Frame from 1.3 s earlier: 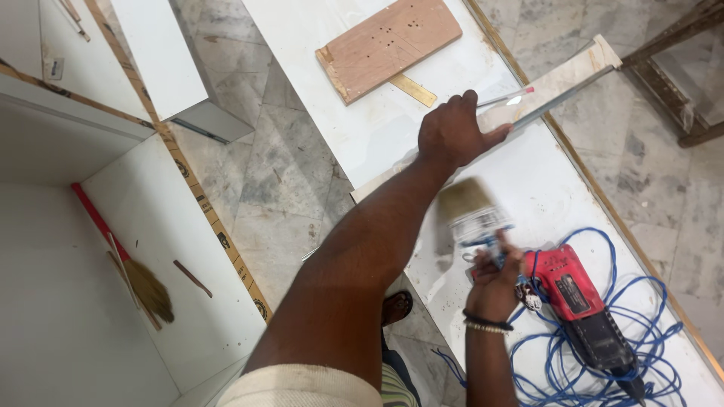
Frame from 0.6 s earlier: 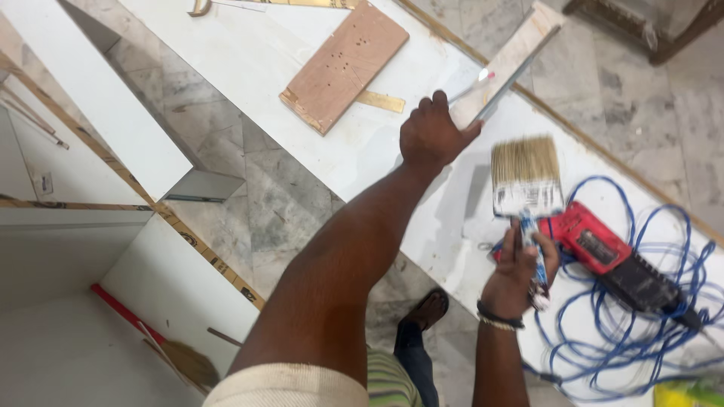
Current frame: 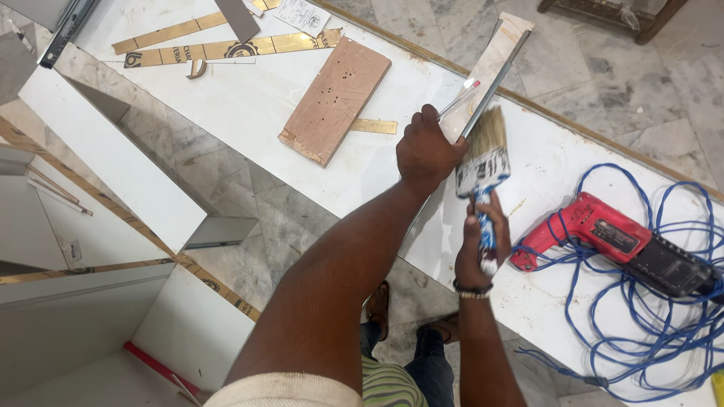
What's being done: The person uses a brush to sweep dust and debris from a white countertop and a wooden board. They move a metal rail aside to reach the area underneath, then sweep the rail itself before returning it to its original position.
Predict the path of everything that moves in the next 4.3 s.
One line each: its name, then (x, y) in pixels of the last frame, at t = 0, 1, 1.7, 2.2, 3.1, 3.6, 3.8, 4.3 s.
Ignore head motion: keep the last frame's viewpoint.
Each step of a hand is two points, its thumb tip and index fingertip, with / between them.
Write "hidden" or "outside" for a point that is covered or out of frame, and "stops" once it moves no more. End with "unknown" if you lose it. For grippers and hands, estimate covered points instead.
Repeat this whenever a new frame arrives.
wide paint brush with blue and white handle: (483, 170) (506, 156) (528, 124) (523, 194) (567, 104) (505, 141) (509, 128) (517, 132)
right hand: (471, 220)/(479, 208) (511, 219)/(517, 209) (552, 158)/(549, 152) (615, 149)/(572, 172) (591, 136)/(569, 139) (554, 146)/(531, 155) (545, 142)/(528, 146) (549, 145)/(536, 150)

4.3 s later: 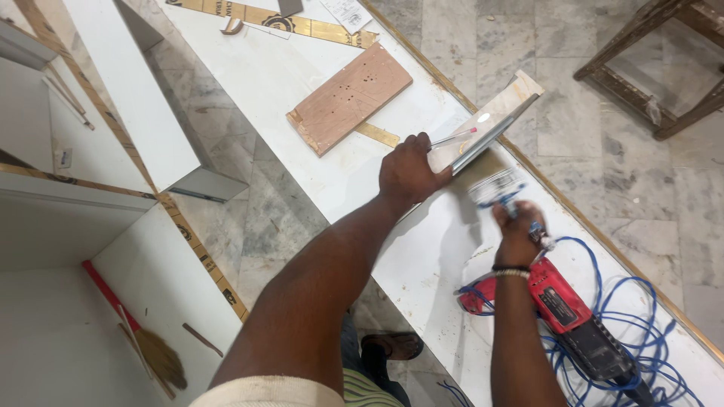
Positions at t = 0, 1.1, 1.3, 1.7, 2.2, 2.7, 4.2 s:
wide paint brush with blue and white handle: (497, 187) (547, 220) (419, 336) (410, 292) stops
narrow wooden board with metal rails: (456, 150) (455, 151) (454, 157) (468, 164) (476, 169) (476, 165) (460, 158)
left hand: (452, 170)/(426, 151) (455, 171)/(430, 148) (459, 172)/(433, 148) (477, 178)/(449, 147) (479, 183)/(453, 153) (477, 181)/(450, 153) (466, 175)/(439, 151)
right hand: (532, 208)/(520, 208) (571, 282)/(561, 266) (505, 348)/(484, 348) (423, 346)/(429, 332) (336, 310)/(329, 306) (346, 293)/(345, 290) (374, 253)/(425, 221)

